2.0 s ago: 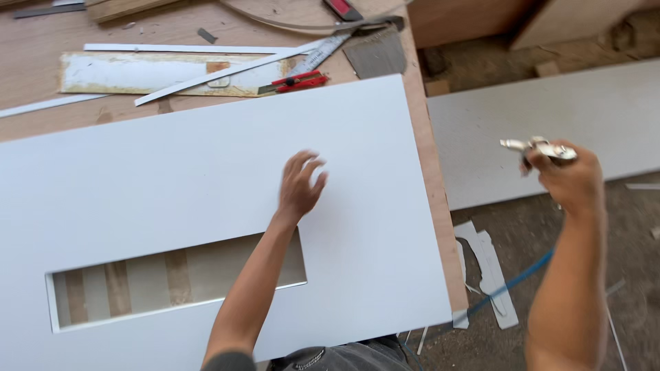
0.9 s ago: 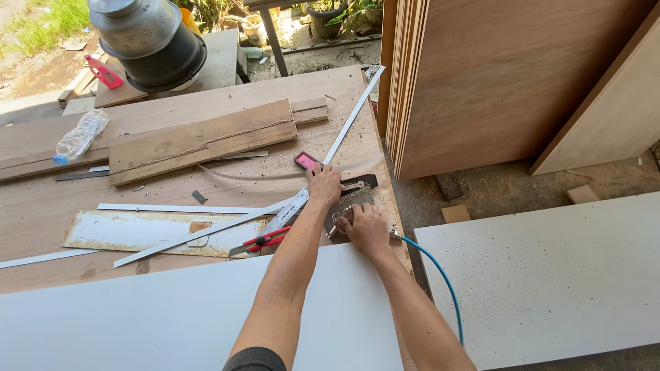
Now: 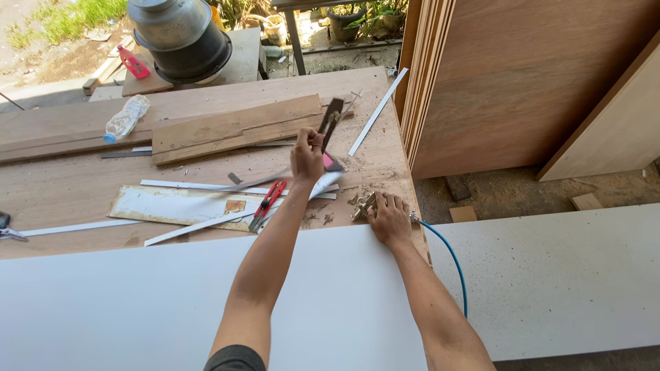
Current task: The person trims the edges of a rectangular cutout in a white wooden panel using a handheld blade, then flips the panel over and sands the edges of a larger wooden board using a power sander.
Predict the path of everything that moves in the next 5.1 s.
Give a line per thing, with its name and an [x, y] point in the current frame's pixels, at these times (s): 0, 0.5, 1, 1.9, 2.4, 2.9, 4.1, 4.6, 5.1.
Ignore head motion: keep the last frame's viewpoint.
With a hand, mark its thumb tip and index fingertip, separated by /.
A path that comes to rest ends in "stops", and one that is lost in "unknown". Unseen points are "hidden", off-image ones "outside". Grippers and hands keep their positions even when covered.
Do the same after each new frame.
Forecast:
dark slotted plane blade: [329, 124] [289, 286] outside outside outside outside outside outside outside
gray sandpaper sheet: [350, 206] [326, 281] outside hidden hidden hidden hidden hidden hidden
left hand: [321, 136]/[318, 139] [296, 261]/[296, 265] outside outside outside outside outside outside outside
right hand: [370, 211]/[376, 192] [377, 283]/[378, 262] outside/[307, 346] outside/[277, 361] outside outside outside outside outside

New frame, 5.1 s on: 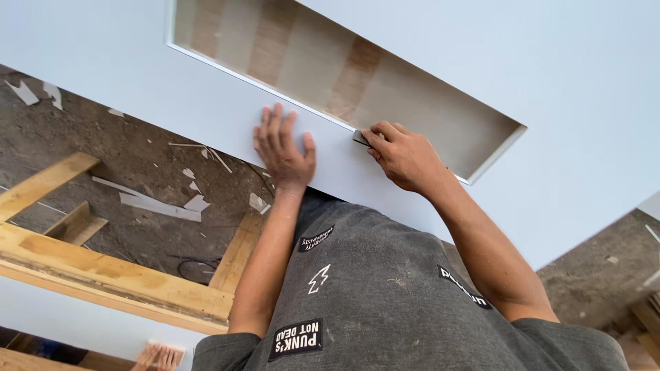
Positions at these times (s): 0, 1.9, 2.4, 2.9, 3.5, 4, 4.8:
dark slotted plane blade: [371, 141] [171, 55] [172, 57] [206, 50] [308, 191] [246, 115] [155, 93]
right hand: [369, 150]/[370, 140] [176, 65]/[169, 47] [176, 64]/[170, 48] [200, 54]/[191, 28] [298, 172]/[293, 161] [232, 122]/[241, 87] [143, 78]/[142, 62]

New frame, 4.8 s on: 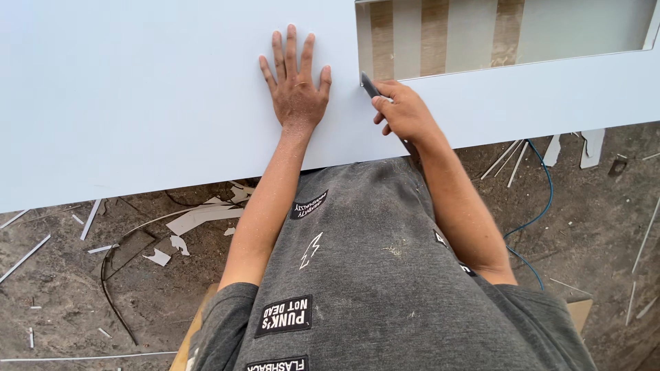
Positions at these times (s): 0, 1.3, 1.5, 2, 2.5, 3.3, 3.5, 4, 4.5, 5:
dark slotted plane blade: [384, 108] [370, 42] [371, 43] [373, 38] [384, 37] [442, 1] [417, 1] outside outside [384, 1]
left hand: [325, 66]/[311, 34] [325, 67]/[310, 32] [325, 67]/[310, 31] [326, 67]/[311, 33] [327, 70]/[312, 35] [335, 36]/[338, 50] [351, 85]/[336, 71] [348, 86]/[322, 88] stops
right hand: [375, 99]/[362, 93] [366, 35]/[359, 16] [364, 35]/[360, 14] [368, 24]/[373, 4] [383, 21]/outside [456, 7]/[459, 7] outside outside stops

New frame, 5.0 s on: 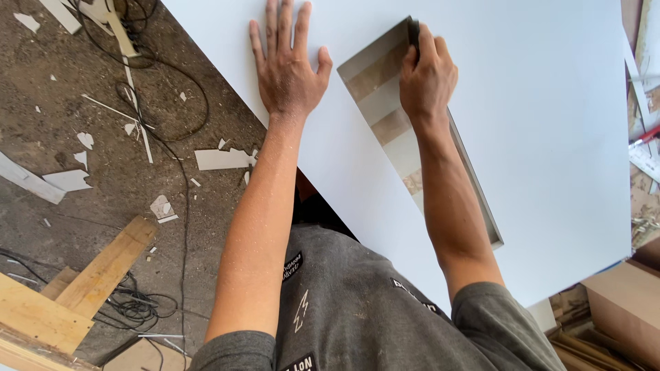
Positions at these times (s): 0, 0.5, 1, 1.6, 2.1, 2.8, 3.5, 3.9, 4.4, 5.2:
dark slotted plane blade: [414, 35] [417, 38] [416, 36] [356, 166] [343, 77] [389, 29] [392, 25] [373, 9] [395, 122] [371, 154]
left hand: [321, 48]/outside [323, 48]/outside [325, 53]/outside [388, 23]/outside [451, 2]/outside outside outside outside outside [422, 32]/[438, 30]
right hand: [420, 51]/[421, 27] [418, 51]/[422, 26] [415, 46]/[421, 23] [381, 126]/[383, 124] [378, 60]/[388, 62] [417, 46]/[411, 62] [412, 42]/[411, 61] [407, 23]/[406, 44] [420, 141]/[414, 130] [390, 170]/[390, 146]

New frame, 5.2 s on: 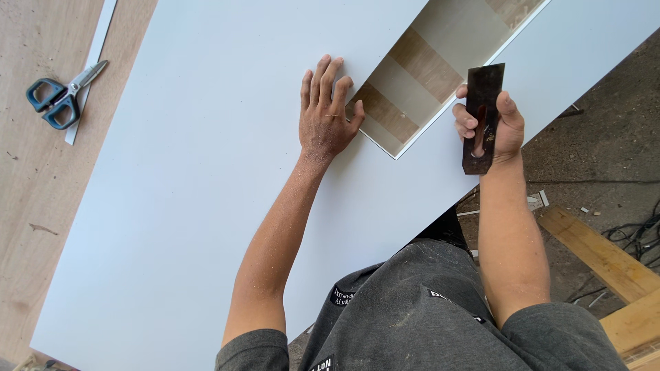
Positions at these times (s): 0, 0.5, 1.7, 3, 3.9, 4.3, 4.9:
dark slotted plane blade: [482, 118] [397, 124] [375, 117] [361, 112] [388, 78] [403, 65] outside
left hand: [352, 100]/[348, 88] [350, 92]/[335, 76] [362, 92]/[343, 73] [348, 86]/[337, 75] [346, 85]/[340, 69] [351, 85]/[342, 69] [422, 11]/outside
right hand: [503, 94]/[468, 89] [394, 138]/[387, 88] [372, 83]/[400, 55] [361, 93]/[372, 76] [392, 49]/[402, 33] [409, 31]/[418, 13] outside

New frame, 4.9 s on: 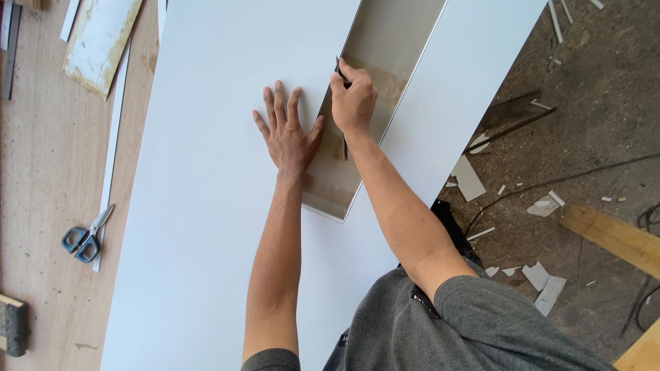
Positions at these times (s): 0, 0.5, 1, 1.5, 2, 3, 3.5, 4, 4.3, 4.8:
dark slotted plane blade: [343, 98] [341, 95] [346, 85] [349, 89] [357, 53] outside outside outside outside outside
left hand: [321, 115]/[298, 89] [334, 75]/[311, 46] [333, 83]/[313, 43] [325, 91]/[316, 47] [343, 61]/[318, 24] outside outside outside outside outside
right hand: [336, 76]/[340, 61] [336, 72]/[342, 55] [342, 52]/[348, 39] [341, 57]/[345, 44] [354, 21]/[360, 8] outside outside outside outside outside

